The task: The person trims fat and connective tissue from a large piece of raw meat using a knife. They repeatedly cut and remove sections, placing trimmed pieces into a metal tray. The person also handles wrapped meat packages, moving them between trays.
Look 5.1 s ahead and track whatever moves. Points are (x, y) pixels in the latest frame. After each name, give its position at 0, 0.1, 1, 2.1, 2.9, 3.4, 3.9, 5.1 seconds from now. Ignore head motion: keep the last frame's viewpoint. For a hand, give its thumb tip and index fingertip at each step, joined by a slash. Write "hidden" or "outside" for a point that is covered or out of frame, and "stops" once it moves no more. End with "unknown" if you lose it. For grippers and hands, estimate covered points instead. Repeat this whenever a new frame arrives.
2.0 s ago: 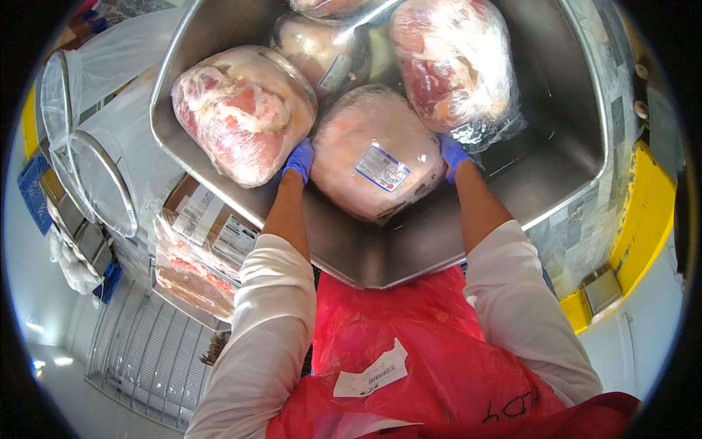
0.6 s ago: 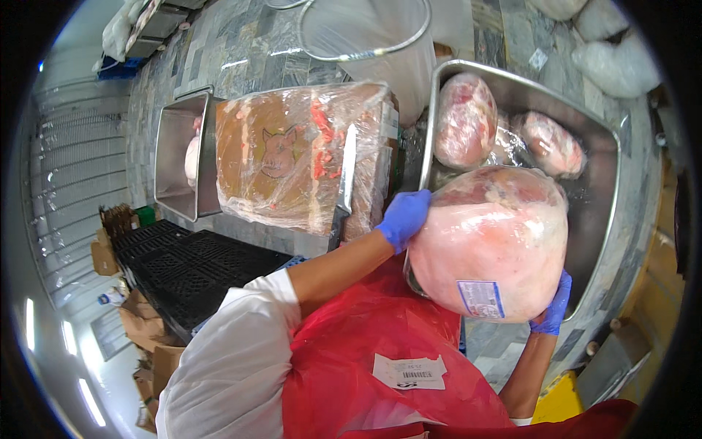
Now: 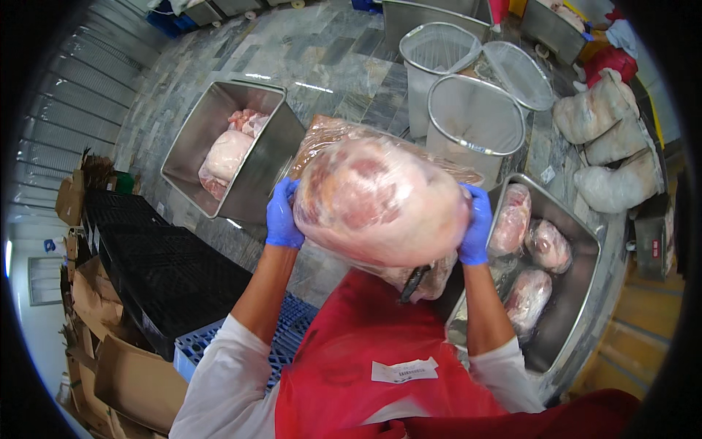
large plastic-wrapped pork leg: (380, 202) (353, 209) (344, 185) stops
red meat scraps: (420, 204) (420, 204) (426, 195) (407, 219) (407, 221) (397, 216) (416, 226) (454, 257)
left hand: (284, 179)/(303, 178) (272, 178)/(291, 177) (311, 175)/(294, 154) (320, 176)/(301, 152) (319, 174)/(305, 150) (317, 175)/(304, 154) (322, 175)/(310, 155) (315, 169)/(301, 148)
right hand: (471, 196)/(461, 187) (427, 196)/(430, 180) (422, 183)/(427, 164) (405, 229)/(409, 210) (407, 230)/(422, 213) (395, 231)/(398, 217) (406, 228)/(409, 220) (479, 246)/(457, 238)

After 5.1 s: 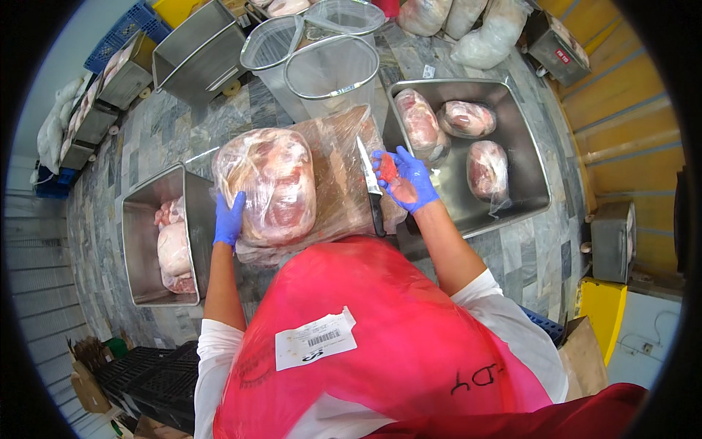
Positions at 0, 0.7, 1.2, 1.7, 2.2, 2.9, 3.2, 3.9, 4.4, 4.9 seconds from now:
large plastic-wrapped pork leg: (269, 185) (267, 187) (273, 184) (275, 181) (271, 181) (256, 194) (268, 191) (271, 188) (260, 201) (264, 190)
red meat scraps: (391, 172) (408, 75) hidden hidden hidden hidden hidden hidden hidden hidden
left hand: (241, 194)/(221, 189) (242, 196)/(222, 195) (246, 187)/(226, 183) (234, 179)/(229, 176) (235, 197)/(238, 199) (261, 266)/(267, 264) (246, 231)/(234, 212) (250, 201)/(251, 197) (284, 206)/(256, 180) (160, 177)/(172, 180)
right hand: (400, 146)/(378, 155) (417, 56)/(412, 63) (293, 147)/(294, 137) (262, 175)/(270, 162) (266, 150)/(270, 148) (303, 204)/(305, 206) (383, 220)/(383, 222) (332, 203)/(337, 196) (265, 174)/(269, 179) (340, 159)/(346, 162)

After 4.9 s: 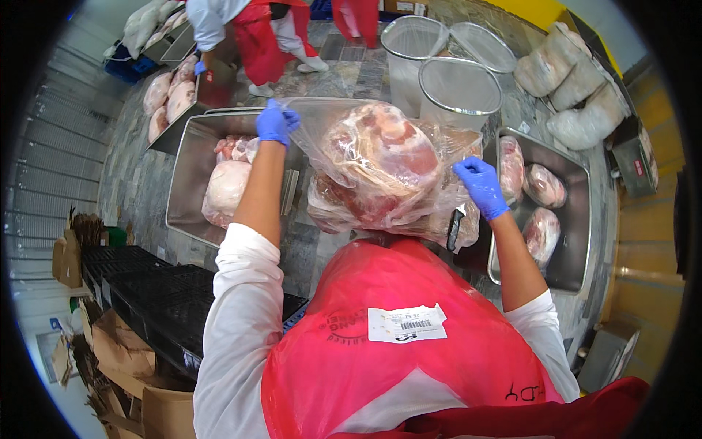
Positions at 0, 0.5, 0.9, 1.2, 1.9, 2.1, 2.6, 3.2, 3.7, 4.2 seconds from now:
large plastic-wrapped pork leg: (375, 159) (370, 162) (373, 161) (375, 163) (375, 162) (374, 164) (371, 170) (381, 175) (378, 169) (375, 165)
left hand: (271, 98)/(283, 106) (244, 160)/(241, 158) (331, 163)/(328, 164) (275, 172)/(275, 174) (315, 169)/(317, 178) (308, 165)/(311, 176) (306, 156)/(312, 160) (318, 124)/(319, 126) (307, 162)/(315, 157) (314, 230)/(317, 229)
right hand: (455, 167)/(457, 172) (451, 203)/(457, 196) (414, 173)/(420, 155) (440, 194)/(447, 178) (477, 154)/(474, 157) (462, 149)/(465, 147) (428, 133)/(427, 137) (454, 143)/(461, 145) (408, 140)/(425, 129) (386, 173)/(398, 134)

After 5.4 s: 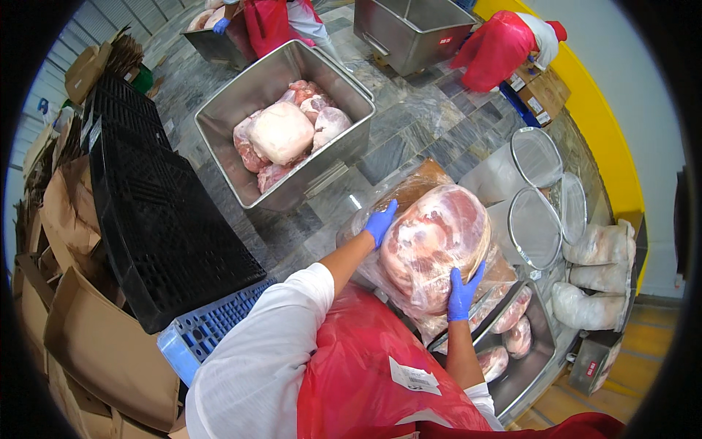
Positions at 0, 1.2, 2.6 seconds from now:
large plastic-wrapped pork leg: (434, 248) (409, 247) (474, 278)
left hand: (396, 203)/(402, 213) (370, 226)/(374, 230) (396, 272)/(389, 248)
right hand: (454, 270)/(482, 261) (446, 262)/(462, 255) (481, 285)/(498, 273)

